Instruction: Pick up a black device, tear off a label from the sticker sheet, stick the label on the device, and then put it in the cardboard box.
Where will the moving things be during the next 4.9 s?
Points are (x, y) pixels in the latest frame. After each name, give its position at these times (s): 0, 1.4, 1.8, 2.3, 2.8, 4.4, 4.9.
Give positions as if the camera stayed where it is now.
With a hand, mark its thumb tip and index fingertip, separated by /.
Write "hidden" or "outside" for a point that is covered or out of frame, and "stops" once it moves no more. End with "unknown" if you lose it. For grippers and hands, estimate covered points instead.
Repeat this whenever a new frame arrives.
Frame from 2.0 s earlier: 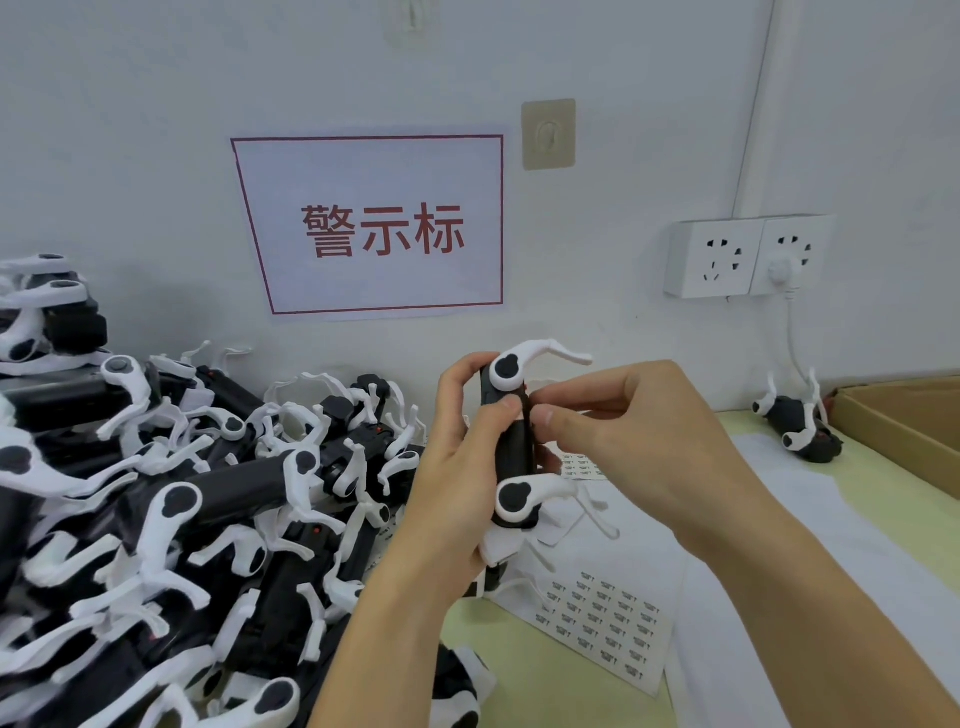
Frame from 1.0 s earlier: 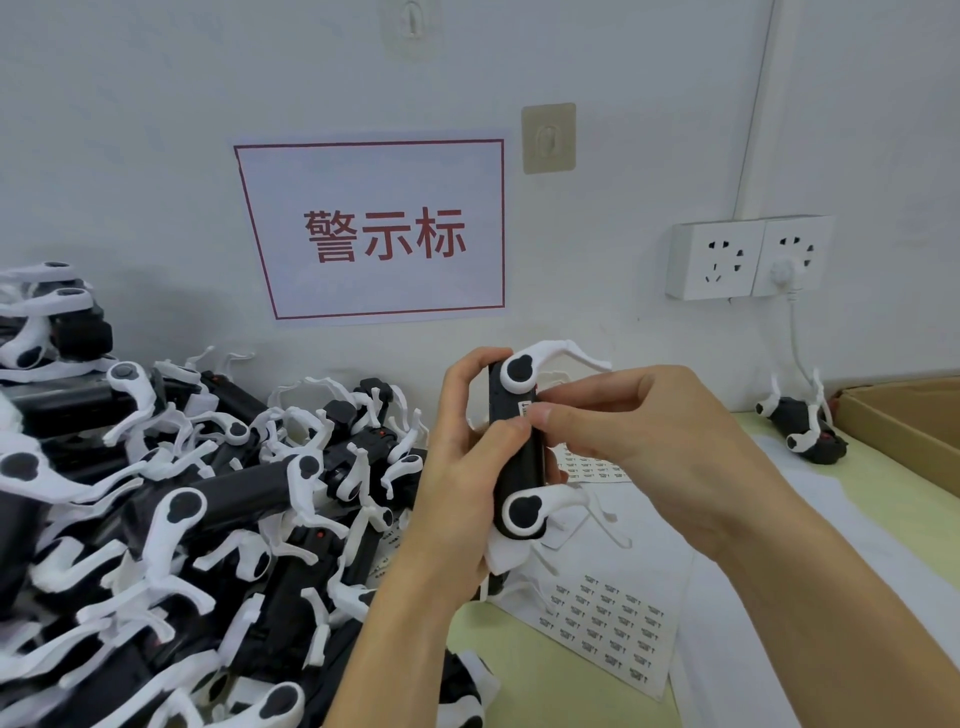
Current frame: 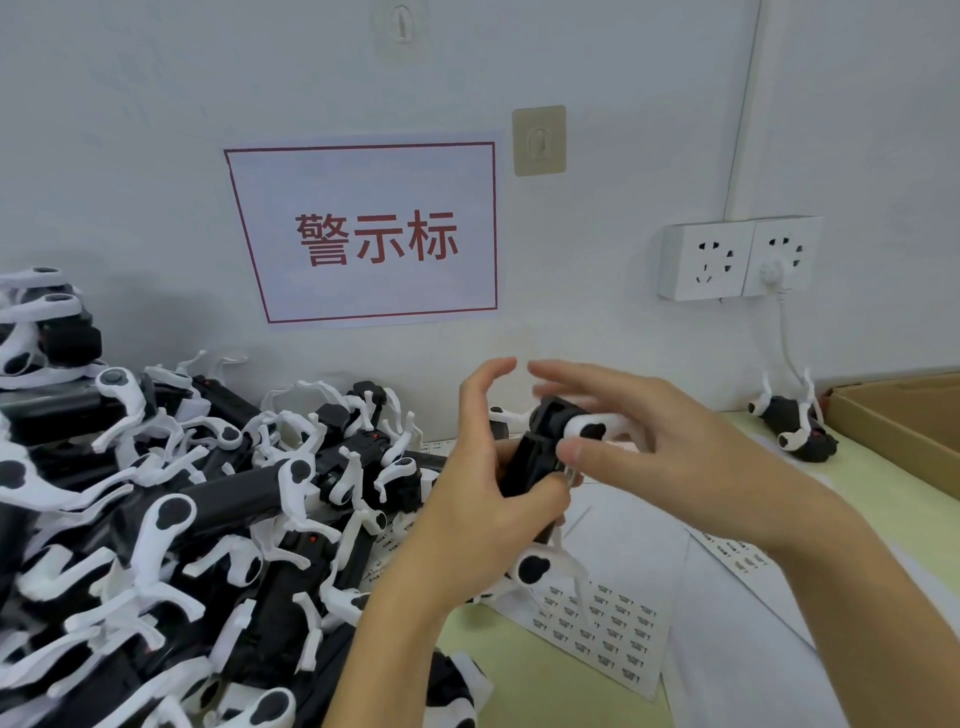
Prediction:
black toy robot dog with white legs: (537, 468) (583, 410) (754, 456) outside outside hidden hidden
small white printed label: hidden (616, 436) (786, 498) outside hidden hidden hidden
left hand: (559, 474)/(535, 363) (529, 411)/(533, 380) (720, 445)/(667, 385) outside outside outside (880, 507)/(948, 519)
right hand: (549, 444)/(523, 367) (622, 447)/(602, 378) (761, 454)/(744, 456) outside outside outside outside

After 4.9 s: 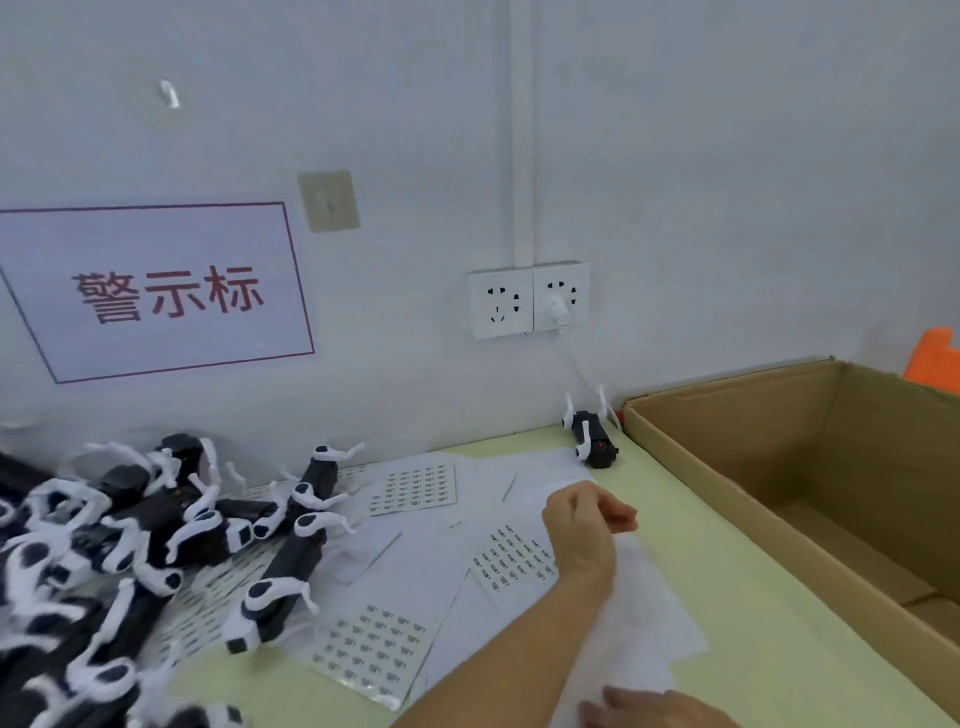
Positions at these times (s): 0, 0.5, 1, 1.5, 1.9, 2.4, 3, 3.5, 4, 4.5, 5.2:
black toy robot dog with white legs: (288, 573) (288, 573) (276, 575) (292, 546) (296, 543) (298, 524) (279, 548) (252, 565) (240, 557) (136, 591) (136, 591)
partly used white sticker sheet: (514, 567) (514, 567) (514, 567) (514, 567) (514, 567) (514, 567) (514, 567) (514, 567) (514, 567) (489, 565) (297, 519)
left hand: (596, 508)/(627, 514) (302, 527)/(309, 517) (289, 556)/(265, 563) (294, 569)/(291, 500) (293, 535)/(271, 492) (281, 525)/(270, 498) (317, 558)/(322, 512) (267, 567)/(273, 542) (287, 544)/(282, 493) (310, 522)/(315, 478) (244, 475)/(212, 462)
right hand: outside (523, 626)/(538, 654) (351, 539)/(330, 523) (317, 552)/(334, 494) (330, 523)/(337, 522) (351, 507)/(339, 533) (311, 567)/(321, 515) (378, 518)/(388, 489) (470, 590)/(510, 532) (464, 531)/(461, 533) (324, 499)/(301, 505)

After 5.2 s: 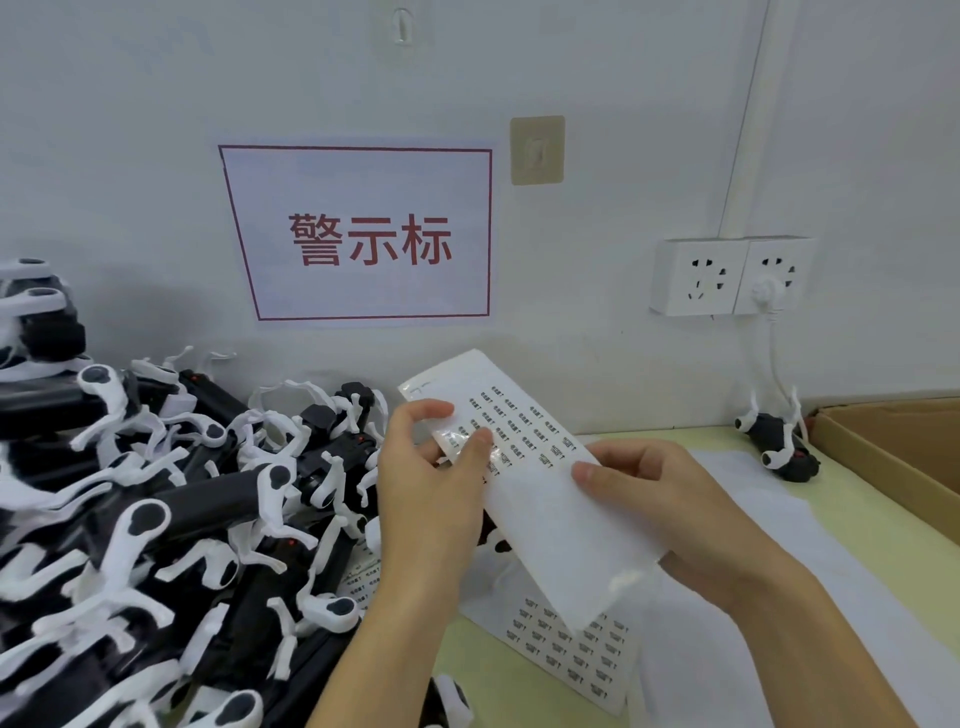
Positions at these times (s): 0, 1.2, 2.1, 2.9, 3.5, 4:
partly used white sticker sheet: (534, 483) (575, 465) (571, 471) (579, 507) stops
left hand: (483, 427)/(456, 408) (560, 443)/(566, 436) (563, 442)/(567, 441) (547, 447)/(558, 458) (545, 443)/(558, 454) (555, 443)/(567, 452)
right hand: (573, 467)/(546, 469) (574, 445)/(566, 438) (567, 443)/(559, 447) (557, 457)/(546, 465) (558, 457)/(550, 457) (564, 455)/(558, 458)

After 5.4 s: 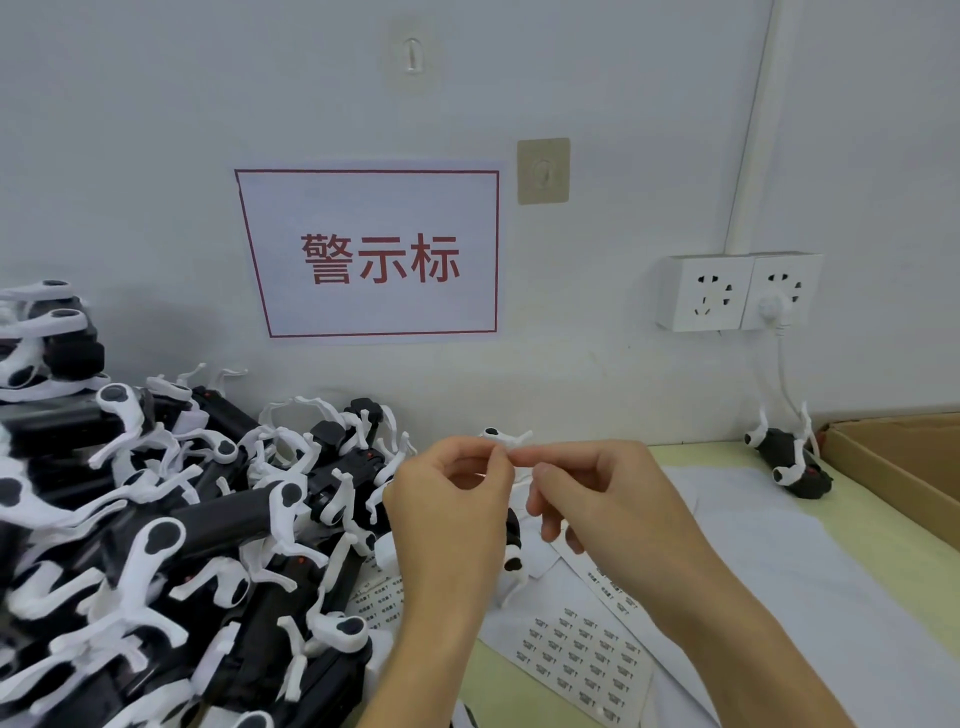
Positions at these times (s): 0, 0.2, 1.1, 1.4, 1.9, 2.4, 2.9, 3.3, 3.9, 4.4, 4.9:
black toy robot dog with white legs: (450, 546) (450, 546) (450, 546) (450, 546) (450, 546) (450, 546) (465, 537) (490, 504) (521, 504) (525, 510) (528, 510)
small white printed label: hidden hidden (547, 453) (548, 457) (541, 453) (558, 446) (579, 457) (554, 471) (558, 481) (558, 493) (555, 496)
left hand: (505, 445)/(518, 448) (500, 442)/(515, 444) (531, 450)/(551, 448) (539, 456)/(550, 455) (532, 448)/(548, 444) (527, 454)/(549, 456) (470, 549)/(479, 512) (518, 504)/(494, 484) (543, 501)/(539, 425) (545, 514)/(550, 425) (549, 519)/(559, 425)
right hand: (541, 472)/(494, 454) (534, 473)/(486, 449) (565, 449)/(540, 459) (566, 449)/(543, 463) (553, 450)/(544, 456) (566, 447)/(560, 464) (580, 456)/(579, 471) (558, 470)/(563, 482) (559, 475)/(562, 487) (557, 489)/(567, 506) (558, 490)/(566, 507)

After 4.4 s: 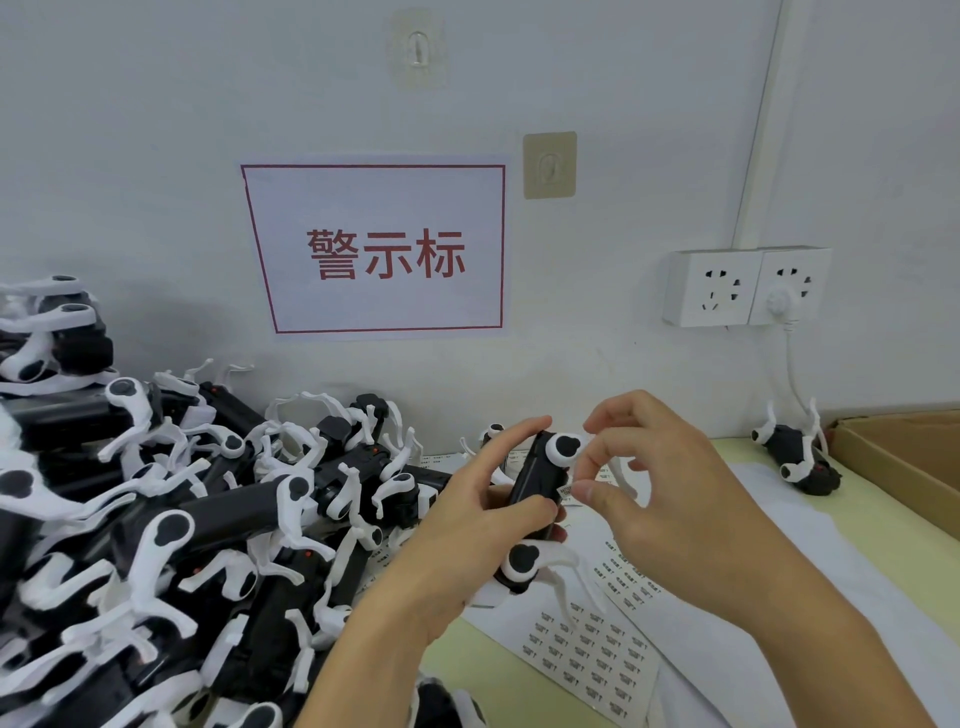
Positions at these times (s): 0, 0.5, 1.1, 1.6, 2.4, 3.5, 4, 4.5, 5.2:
black toy robot dog with white legs: (534, 504) (537, 504) (539, 506) (538, 506) (537, 507) (530, 500) (526, 498) (521, 493) (531, 481)
small white printed label: (567, 488) (564, 491) (565, 493) (564, 494) (561, 492) hidden hidden hidden (550, 458)
left hand: (554, 509)/(559, 420) (558, 514)/(567, 420) (561, 515)/(569, 421) (564, 514)/(569, 421) (569, 501)/(570, 422) (554, 490)/(563, 422) (556, 489)/(560, 416) (552, 481)/(554, 409) (555, 470)/(558, 394)
right hand: (566, 483)/(576, 501) (566, 485)/(575, 502) (569, 481)/(575, 501) (568, 480)/(575, 501) (568, 479)/(569, 495) (558, 486)/(557, 486) (558, 476)/(557, 481) (552, 462)/(549, 467) (552, 438)/(544, 405)

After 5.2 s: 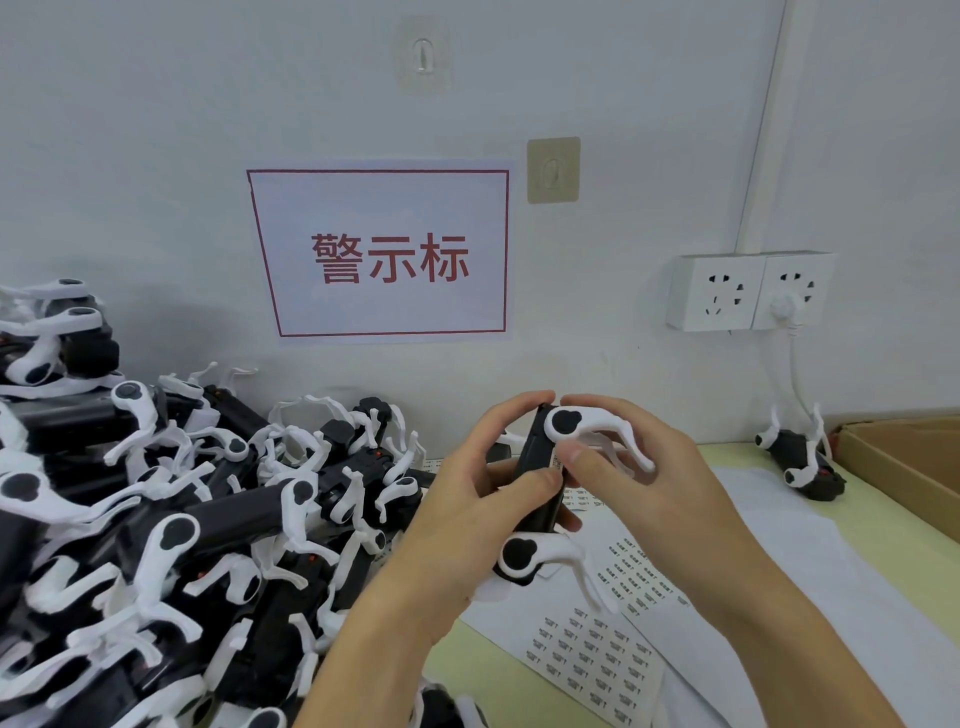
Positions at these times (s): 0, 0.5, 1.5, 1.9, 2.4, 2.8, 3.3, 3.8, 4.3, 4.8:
black toy robot dog with white legs: (537, 486) (541, 492) (540, 500) (539, 518) (536, 524) (549, 434) (553, 438) (557, 444) (545, 438) (548, 445)
small white printed label: (555, 462) (558, 465) (561, 473) (562, 504) (568, 510) (587, 431) (588, 448) (582, 449) (577, 449) hidden
left hand: (560, 475)/(563, 399) (557, 483)/(569, 405) (568, 488)/(570, 410) (549, 517)/(583, 426) (547, 493)/(549, 421) (522, 440)/(512, 422) (530, 452)/(507, 411) (533, 457)/(512, 414) (513, 444)/(498, 412) (532, 442)/(508, 411)
right hand: (557, 442)/(549, 410) (578, 463)/(544, 427) (573, 469)/(546, 420) (562, 508)/(541, 427) (586, 514)/(556, 458) (605, 445)/(592, 408) (605, 463)/(598, 400) (585, 454)/(589, 418) (576, 451)/(575, 413) (572, 447)/(576, 423)

